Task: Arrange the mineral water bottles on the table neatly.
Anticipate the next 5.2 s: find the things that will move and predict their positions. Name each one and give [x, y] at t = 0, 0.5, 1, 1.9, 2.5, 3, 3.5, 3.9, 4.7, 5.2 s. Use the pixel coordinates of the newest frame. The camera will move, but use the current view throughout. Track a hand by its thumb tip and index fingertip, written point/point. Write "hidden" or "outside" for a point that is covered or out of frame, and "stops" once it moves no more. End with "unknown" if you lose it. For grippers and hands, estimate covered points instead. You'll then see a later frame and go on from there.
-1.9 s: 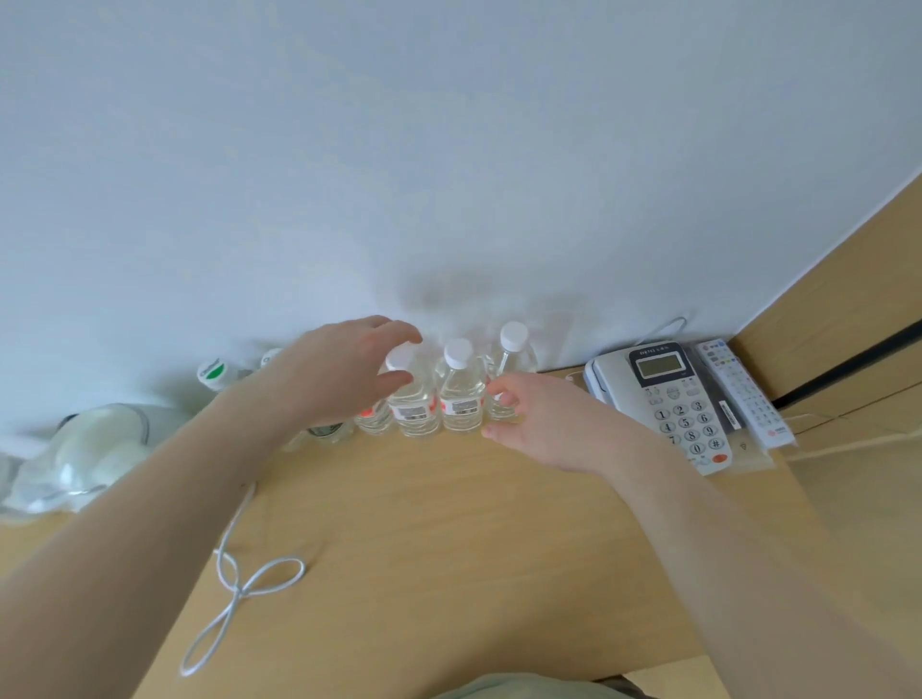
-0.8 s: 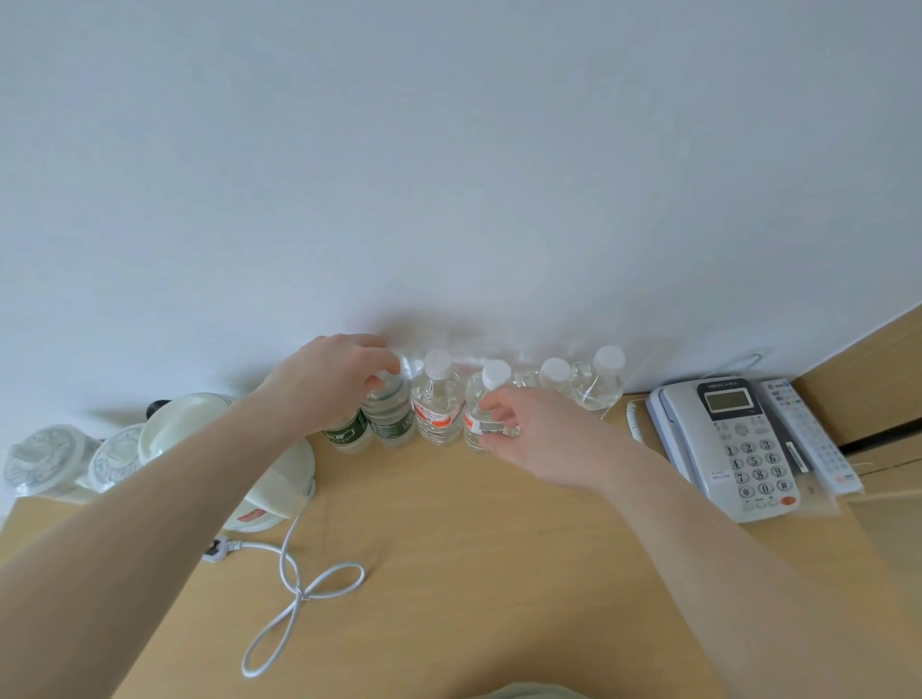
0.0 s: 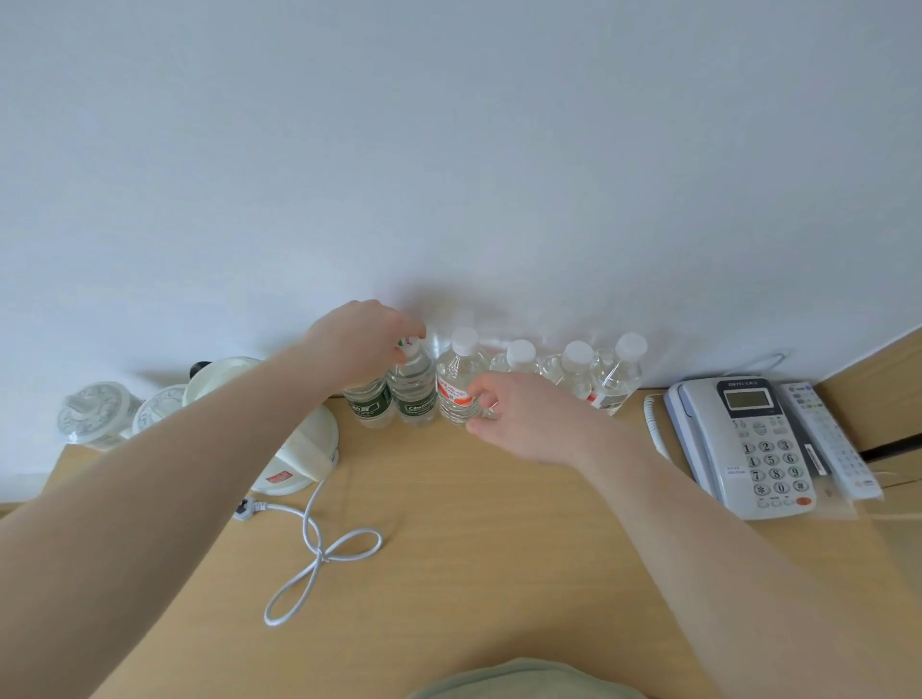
left hand: [400, 345]/[418, 333] [415, 350]/[417, 326] [402, 347]/[421, 340] [405, 347]/[420, 335] [405, 343]/[419, 333] [392, 341]/[422, 347] [379, 333]/[416, 352] [375, 332]/[404, 355] [471, 358]/[493, 333] [470, 347]/[476, 327]
right hand: [468, 419]/[467, 389] [476, 415]/[472, 392] [469, 409]/[463, 384] [472, 349]/[463, 329] [471, 354]/[460, 335] [462, 383]/[452, 366] [475, 400]/[464, 386] [487, 396]/[476, 380] [509, 400]/[495, 388] [514, 401]/[503, 389]

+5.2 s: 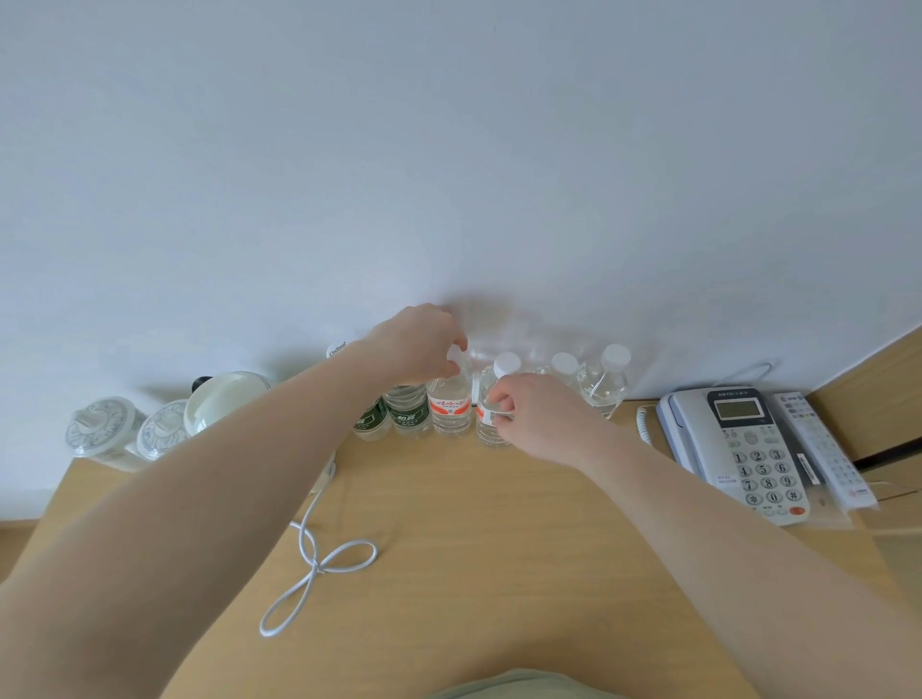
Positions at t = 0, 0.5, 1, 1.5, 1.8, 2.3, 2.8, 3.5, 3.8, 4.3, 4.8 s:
left hand: [459, 360]/[466, 340] [459, 352]/[464, 328] [491, 370]/[523, 375] [512, 368]/[524, 355] [517, 365]/[519, 346] [491, 358]/[520, 363] [511, 367]/[521, 350] [499, 370]/[521, 356] [506, 371]/[520, 348] [520, 371]/[513, 342] [518, 363]/[497, 348]
right hand: [501, 412]/[492, 400] [541, 432]/[520, 421] [555, 437]/[531, 431] [552, 431]/[530, 420] [553, 430]/[530, 419] [541, 426]/[520, 410] [540, 427]/[521, 409] [537, 427]/[519, 408] [535, 427]/[518, 407] [534, 431]/[518, 414] [536, 433]/[522, 415]

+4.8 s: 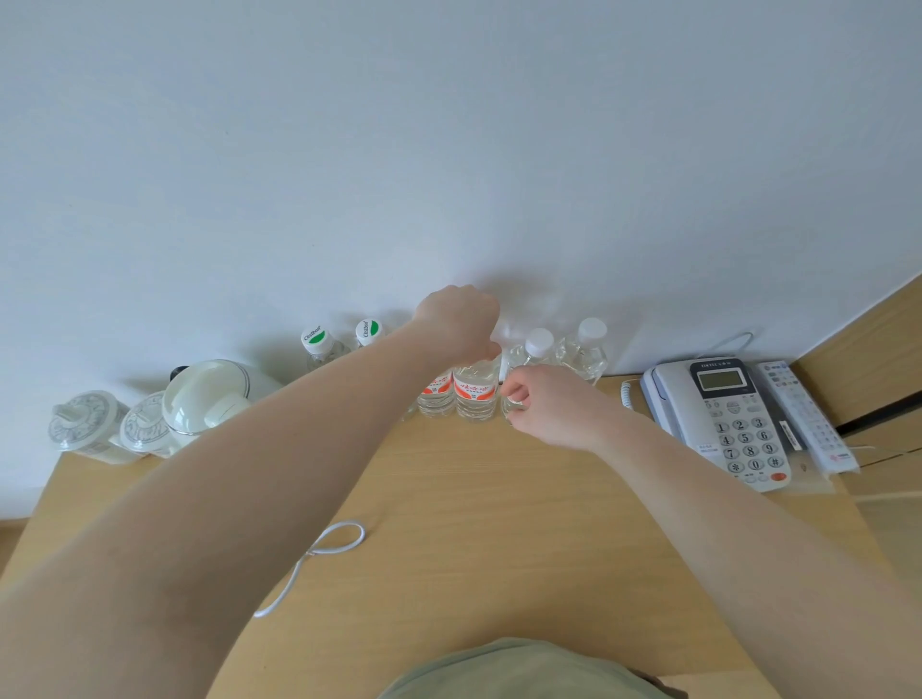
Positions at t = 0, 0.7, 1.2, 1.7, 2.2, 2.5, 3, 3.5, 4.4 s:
left hand: [495, 340]/[473, 326] [498, 344]/[498, 313] [540, 349]/[556, 334] [538, 344]/[551, 329] [527, 338]/[551, 336] [521, 328]/[552, 341] [514, 322]/[552, 343] [535, 347]/[550, 344] [558, 340]/[561, 324]
right hand: [513, 409]/[500, 393] [561, 402]/[543, 394] [568, 405]/[553, 396] [568, 405]/[554, 397] [567, 409]/[551, 400] [566, 408]/[552, 395] [566, 406]/[553, 394] [573, 411]/[555, 406] [586, 414]/[562, 401]

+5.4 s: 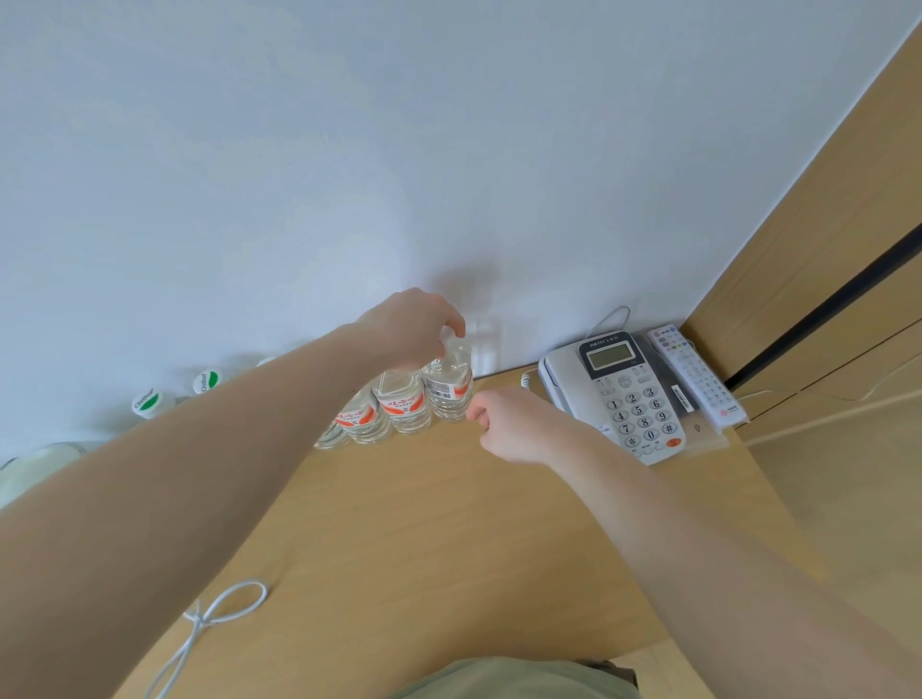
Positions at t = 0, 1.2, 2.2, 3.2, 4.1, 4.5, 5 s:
green-label water bottle: [239, 406] [239, 406] [239, 406] [239, 406] [239, 406] [239, 406] [239, 425]
red-label water bottle: [357, 409] [357, 409] [357, 409] [357, 403] [349, 391] stops
red-label water bottle: [403, 398] [403, 398] [402, 389] [391, 378] stops
left hand: [438, 340]/[462, 327] [441, 337]/[459, 322] [382, 355]/[398, 330] [340, 391]/[344, 362] [280, 387]/[294, 359] [277, 382]/[295, 356] [231, 401]/[245, 376]
right hand: [494, 428]/[469, 411] [488, 406]/[470, 383] [475, 396]/[454, 376] [442, 415]/[418, 396] [412, 427]/[389, 406] [402, 428]/[380, 408] [386, 431]/[366, 415]

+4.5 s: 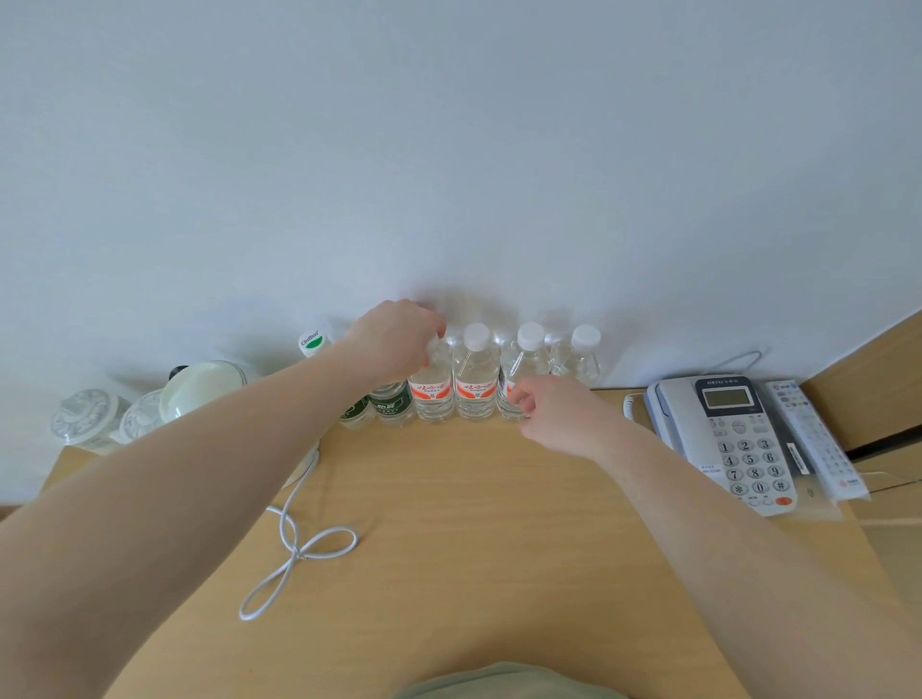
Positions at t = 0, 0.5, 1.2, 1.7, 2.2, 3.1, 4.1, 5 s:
left hand: [419, 349]/[437, 329] [378, 358]/[391, 338] [373, 355]/[389, 339] [313, 354]/[328, 354] [309, 351]/[325, 354] [418, 347]/[432, 342] [464, 336]/[477, 343] [523, 345]/[547, 337]
right hand: [532, 420]/[509, 396] [516, 419]/[495, 400] [510, 421]/[488, 399] [493, 425]/[473, 403] [494, 428]/[474, 405] [519, 424]/[500, 402] [549, 421]/[529, 398] [579, 425]/[558, 402]

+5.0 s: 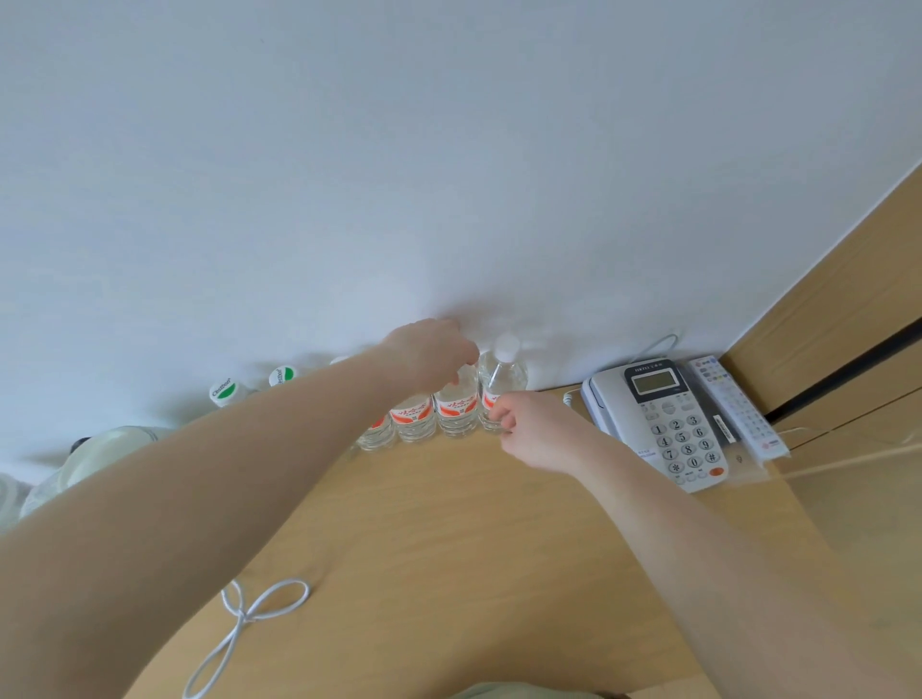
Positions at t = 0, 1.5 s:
left hand: [449, 362]/[473, 351] [504, 357]/[524, 346]
right hand: [512, 434]/[491, 414] [538, 434]/[518, 414]

